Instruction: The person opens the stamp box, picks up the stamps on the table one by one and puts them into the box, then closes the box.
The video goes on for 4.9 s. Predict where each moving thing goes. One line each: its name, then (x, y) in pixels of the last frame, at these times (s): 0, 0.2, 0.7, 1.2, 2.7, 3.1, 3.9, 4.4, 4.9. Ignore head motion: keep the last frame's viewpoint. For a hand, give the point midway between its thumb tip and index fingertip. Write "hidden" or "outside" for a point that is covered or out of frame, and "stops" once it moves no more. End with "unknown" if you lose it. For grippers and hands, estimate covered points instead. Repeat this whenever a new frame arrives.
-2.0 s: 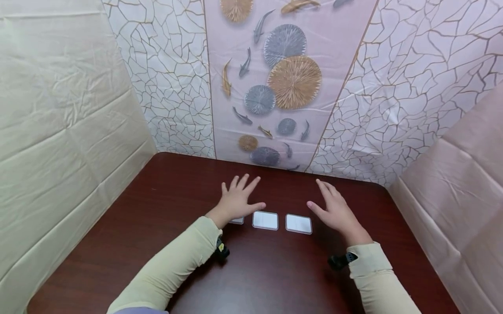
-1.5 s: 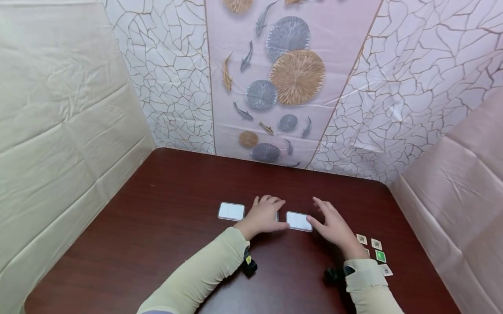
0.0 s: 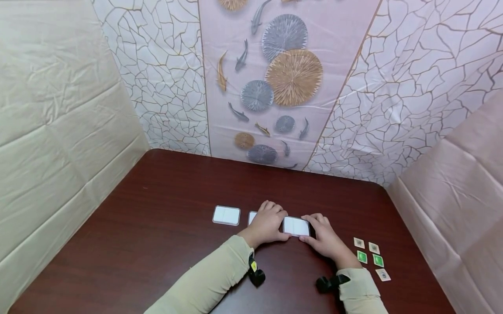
clear plastic box lid: (296, 226) (297, 226) (296, 226) (297, 222) (298, 198) stops
right hand: (304, 225) (304, 226) (305, 225) (306, 222) (306, 199) stops

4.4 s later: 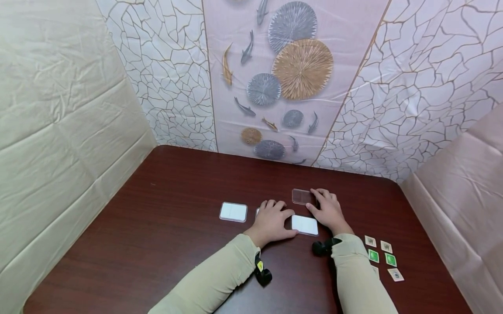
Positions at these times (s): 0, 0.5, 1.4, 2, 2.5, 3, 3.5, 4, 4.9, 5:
left hand: (300, 221) (300, 220) (273, 215) (272, 218) stops
right hand: (314, 195) (316, 192) (299, 203) (278, 218) stops

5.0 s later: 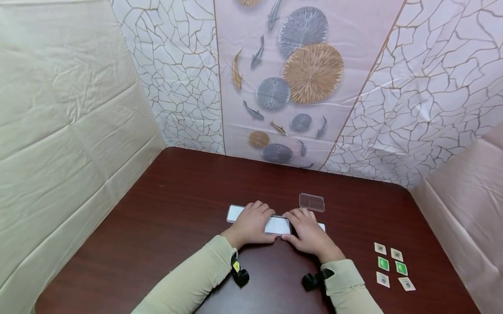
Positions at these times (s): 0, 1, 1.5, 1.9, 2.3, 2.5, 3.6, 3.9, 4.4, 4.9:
clear plastic box lid: (277, 225) (283, 221) (290, 208) (286, 195) (281, 194) stops
left hand: (280, 223) (274, 223) (275, 224) (275, 224) (275, 223) (275, 223) (275, 222) (272, 220) (251, 212) (243, 213)
right hand: (286, 224) (292, 220) (300, 208) (296, 196) (291, 194) (291, 195) (290, 194) (292, 193) (276, 201) (255, 213)

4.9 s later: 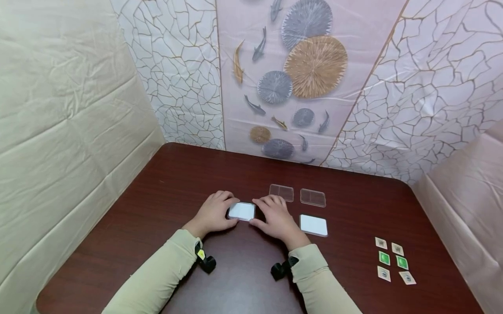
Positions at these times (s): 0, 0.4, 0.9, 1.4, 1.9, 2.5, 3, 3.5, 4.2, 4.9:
clear plastic box lid: (242, 211) (242, 213) (243, 217) (243, 216) (244, 215) (248, 205) (248, 191) (249, 189) stops
right hand: (256, 209) (252, 212) (253, 217) (253, 217) (254, 216) (258, 205) (259, 190) (258, 188) (258, 185) (295, 182)

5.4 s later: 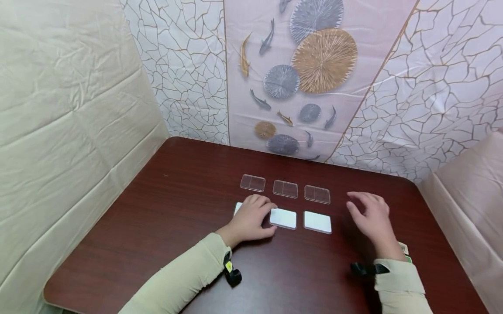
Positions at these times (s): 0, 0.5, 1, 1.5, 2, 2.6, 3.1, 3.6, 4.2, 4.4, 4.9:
beige stamp with brown print: (386, 242) (386, 242) (386, 242) (383, 237) (376, 234) (360, 223) (326, 221) (317, 222) stops
left hand: (280, 217) (307, 222) (319, 219) (318, 223) (319, 225) (316, 223) stops
right hand: (352, 198) (389, 227) (387, 236) (385, 235) (382, 232) (367, 218) (333, 216) (319, 220) stops

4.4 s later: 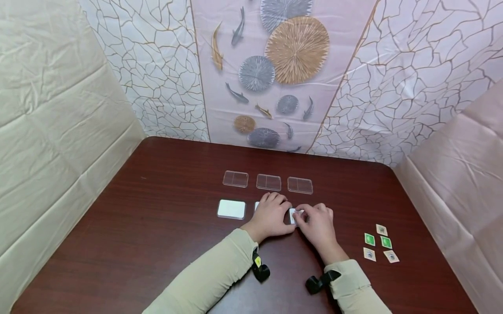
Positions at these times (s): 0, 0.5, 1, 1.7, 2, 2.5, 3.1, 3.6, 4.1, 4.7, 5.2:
beige stamp with brown print: (381, 230) (381, 230) (381, 230) (381, 230) (382, 230) (382, 229) (382, 228) (364, 217) (334, 215) (310, 217) (310, 217)
right hand: (300, 211) (300, 212) (339, 206) (389, 224) (384, 225) (384, 226) (389, 222) (371, 211) (341, 208) (317, 211) (317, 213)

